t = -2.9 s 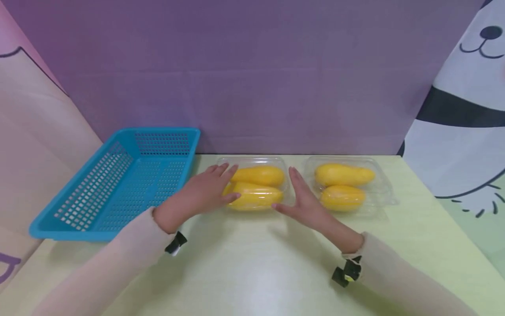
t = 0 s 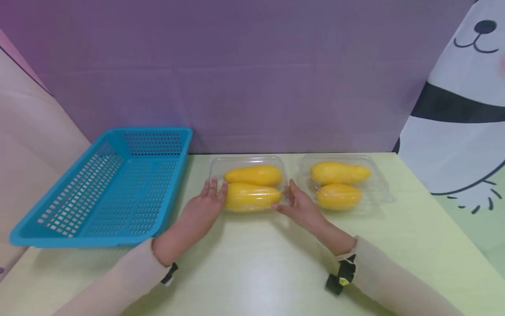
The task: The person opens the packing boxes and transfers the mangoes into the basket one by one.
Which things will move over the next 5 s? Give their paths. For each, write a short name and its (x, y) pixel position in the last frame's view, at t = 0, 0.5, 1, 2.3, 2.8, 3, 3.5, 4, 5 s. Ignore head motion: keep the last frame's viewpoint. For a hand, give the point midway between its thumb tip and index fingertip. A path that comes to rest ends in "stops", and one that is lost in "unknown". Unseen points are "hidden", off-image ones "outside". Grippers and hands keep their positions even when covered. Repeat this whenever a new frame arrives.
left hand: (220, 191) (223, 191) (222, 189) (222, 188) (222, 188) (223, 188) (225, 189) (227, 187) (247, 194)

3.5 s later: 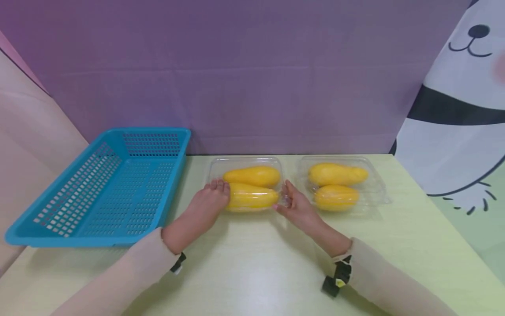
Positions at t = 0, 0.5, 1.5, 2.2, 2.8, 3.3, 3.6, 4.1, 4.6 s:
left hand: (223, 189) (225, 187) (245, 194) (274, 192) (278, 192) (281, 188) (281, 188) (282, 189) (280, 185)

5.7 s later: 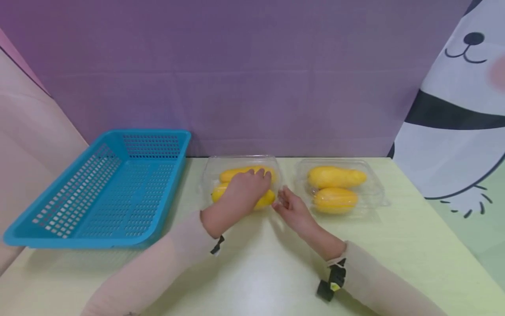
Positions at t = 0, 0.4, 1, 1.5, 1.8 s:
left hand: (264, 183) (260, 171) (264, 154) (261, 136) (259, 127)

